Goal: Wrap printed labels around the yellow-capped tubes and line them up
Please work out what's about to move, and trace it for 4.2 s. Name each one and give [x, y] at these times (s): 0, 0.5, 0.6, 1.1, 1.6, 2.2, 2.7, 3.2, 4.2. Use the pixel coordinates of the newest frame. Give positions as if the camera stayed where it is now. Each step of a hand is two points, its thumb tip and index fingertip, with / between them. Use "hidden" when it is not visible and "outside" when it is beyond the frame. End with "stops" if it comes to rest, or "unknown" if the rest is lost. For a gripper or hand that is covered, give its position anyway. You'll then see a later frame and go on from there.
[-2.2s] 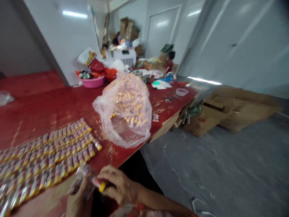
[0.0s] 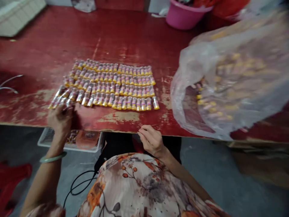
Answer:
stack of printed labels: hidden [117, 134] [122, 135] [126, 135] [142, 127] [143, 130] [140, 130] [136, 131] [141, 136]
yellow-capped tube: hidden hidden hidden hidden [179, 141] [168, 145] [168, 142] [158, 137] [154, 134]
left hand: [73, 108]/[68, 106] [119, 130]/[120, 127] [127, 132]/[128, 128] [132, 132]/[133, 129] [155, 128]/[148, 123] [153, 129]/[148, 125] [150, 126]/[145, 124] [148, 129]/[144, 128] [157, 138]/[153, 134]
right hand: [143, 133]/[140, 132] [195, 87]/[194, 82] [194, 87]/[194, 82] [193, 87]/[195, 85] [175, 130]/[173, 131] [168, 136]/[164, 137] [166, 145]/[168, 140] [155, 142]/[163, 136] [161, 143]/[160, 140]

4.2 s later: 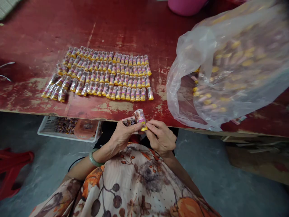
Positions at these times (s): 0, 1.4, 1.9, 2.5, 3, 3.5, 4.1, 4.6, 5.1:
stack of printed labels: [129, 122] hidden hidden [104, 102] [120, 109] [128, 108] [130, 112] stops
yellow-capped tube: [141, 120] hidden [68, 48] stops
yellow-capped tube: hidden hidden hidden hidden hidden [148, 109] [147, 112] [154, 121] [153, 124]
right hand: [148, 129]/[146, 125] [146, 134]/[139, 134] [160, 112]/[157, 114] [185, 77]/[190, 75] [188, 80]/[191, 81] [145, 118]/[149, 114] [144, 115]/[146, 112] [149, 125]/[150, 122] [147, 127]/[148, 119]

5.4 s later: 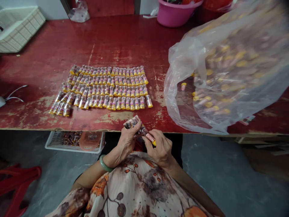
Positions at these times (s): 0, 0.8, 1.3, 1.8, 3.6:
stack of printed labels: [131, 124] [134, 130] [135, 132] [133, 131] [111, 98]
yellow-capped tube: [149, 136] [144, 131] [145, 132] [140, 130] [70, 55]
left hand: [142, 122]/[139, 121] [145, 132]/[144, 129] [147, 135]/[146, 130] [147, 133]/[145, 131] [120, 91]/[117, 98]
right hand: [146, 137]/[148, 132] [150, 139]/[149, 134] [152, 139]/[149, 135] [151, 138]/[148, 134] [188, 84]/[186, 83]

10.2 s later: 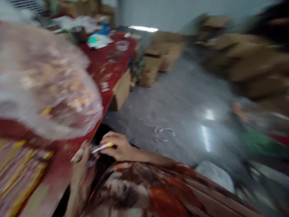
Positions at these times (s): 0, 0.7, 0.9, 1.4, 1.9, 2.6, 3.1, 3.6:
yellow-capped tube: [103, 147] [45, 208] outside outside outside outside outside outside
right hand: [99, 155]/[99, 148] [52, 206]/[33, 215] outside outside outside outside [49, 216]/outside [52, 216]/outside

